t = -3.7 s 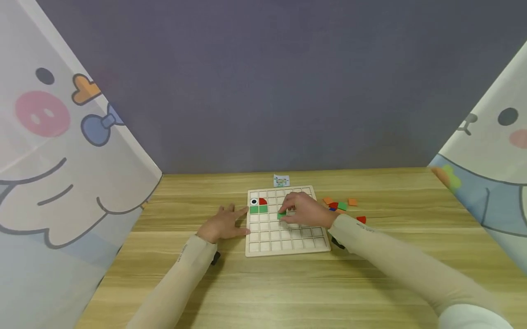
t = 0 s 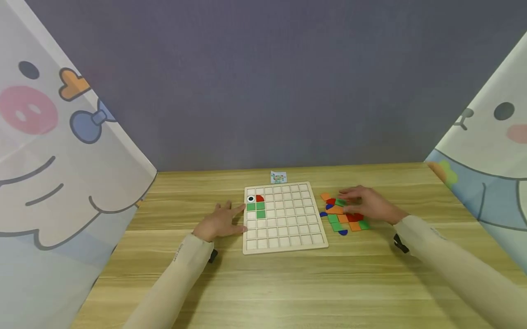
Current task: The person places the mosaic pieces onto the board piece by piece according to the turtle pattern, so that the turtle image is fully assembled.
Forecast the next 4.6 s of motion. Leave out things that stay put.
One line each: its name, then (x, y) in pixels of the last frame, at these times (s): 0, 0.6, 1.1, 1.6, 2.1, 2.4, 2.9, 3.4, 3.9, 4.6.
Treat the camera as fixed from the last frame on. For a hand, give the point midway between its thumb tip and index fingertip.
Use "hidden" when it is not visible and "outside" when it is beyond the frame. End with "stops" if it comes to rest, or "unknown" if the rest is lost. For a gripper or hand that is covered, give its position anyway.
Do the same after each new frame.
red quarter-circle tile: (358, 217) (358, 217) (356, 214) (357, 208) (350, 208) (349, 206) (324, 209) (274, 219) (262, 223) (261, 221)
right hand: (344, 206) (361, 219) (358, 219) (358, 212) (352, 214) (351, 212) (326, 216) (272, 228) (260, 232) (259, 231)

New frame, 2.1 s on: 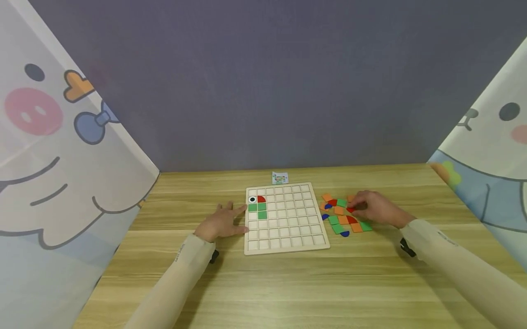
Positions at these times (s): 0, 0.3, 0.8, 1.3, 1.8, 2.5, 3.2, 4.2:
red quarter-circle tile: (352, 209) (351, 207) (325, 210) (275, 220) (263, 223) stops
right hand: (353, 215) (353, 213) (327, 217) (273, 229) (261, 233) (260, 231) (267, 227) (347, 201)

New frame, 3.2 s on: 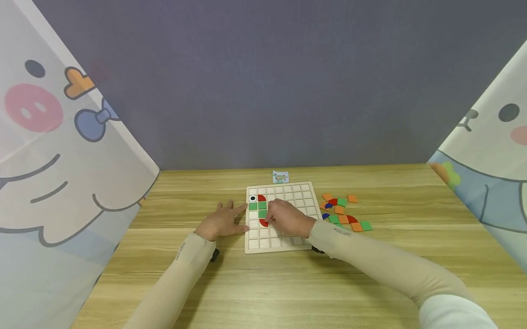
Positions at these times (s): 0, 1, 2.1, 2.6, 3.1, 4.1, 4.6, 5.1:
red quarter-circle tile: (333, 201) (333, 201) (333, 201) (332, 201) (332, 201) (332, 200) (297, 201) (275, 203)
right hand: (268, 226) (347, 200) (341, 209) (337, 207) (336, 207) (335, 206) (299, 207) (274, 208)

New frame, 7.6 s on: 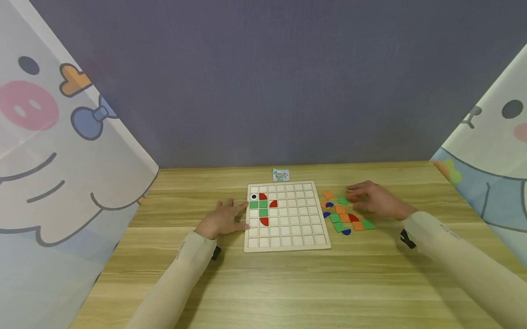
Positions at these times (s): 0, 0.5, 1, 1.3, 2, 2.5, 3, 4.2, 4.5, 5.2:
orange square tile: (352, 197) (353, 196) (350, 197) (326, 199) (283, 212) (272, 213) stops
right hand: (354, 203) (359, 202) (353, 202) (329, 203) (282, 218) (271, 218) (273, 219) (294, 206) (320, 201) (345, 214)

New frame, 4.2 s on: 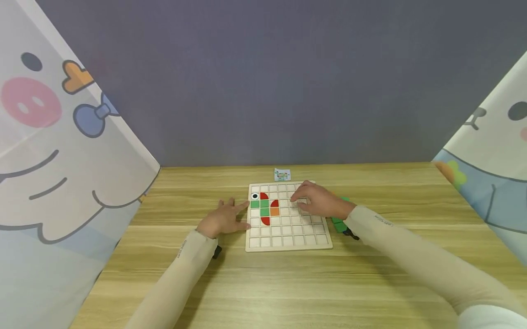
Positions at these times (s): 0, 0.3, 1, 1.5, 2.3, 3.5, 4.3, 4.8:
orange square tile: (346, 219) (346, 219) (346, 219) (346, 219) (344, 214) (276, 220) stops
right hand: (295, 206) (322, 202) (347, 215) (353, 226) (349, 221) (277, 228) (280, 222) (320, 207)

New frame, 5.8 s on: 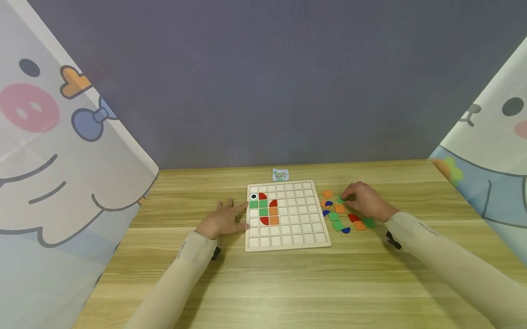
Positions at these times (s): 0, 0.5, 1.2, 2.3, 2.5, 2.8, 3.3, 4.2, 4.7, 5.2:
green square tile: (342, 199) (330, 194) (287, 199) (282, 202) stops
orange square tile: (340, 208) (340, 208) (340, 208) (340, 208) (340, 208) (340, 208) (340, 208) (327, 205) (290, 210) (282, 211)
right hand: (346, 205) (334, 201) (289, 205) (288, 201) (306, 199) (332, 204) (345, 216) (332, 213) (293, 217) (281, 218)

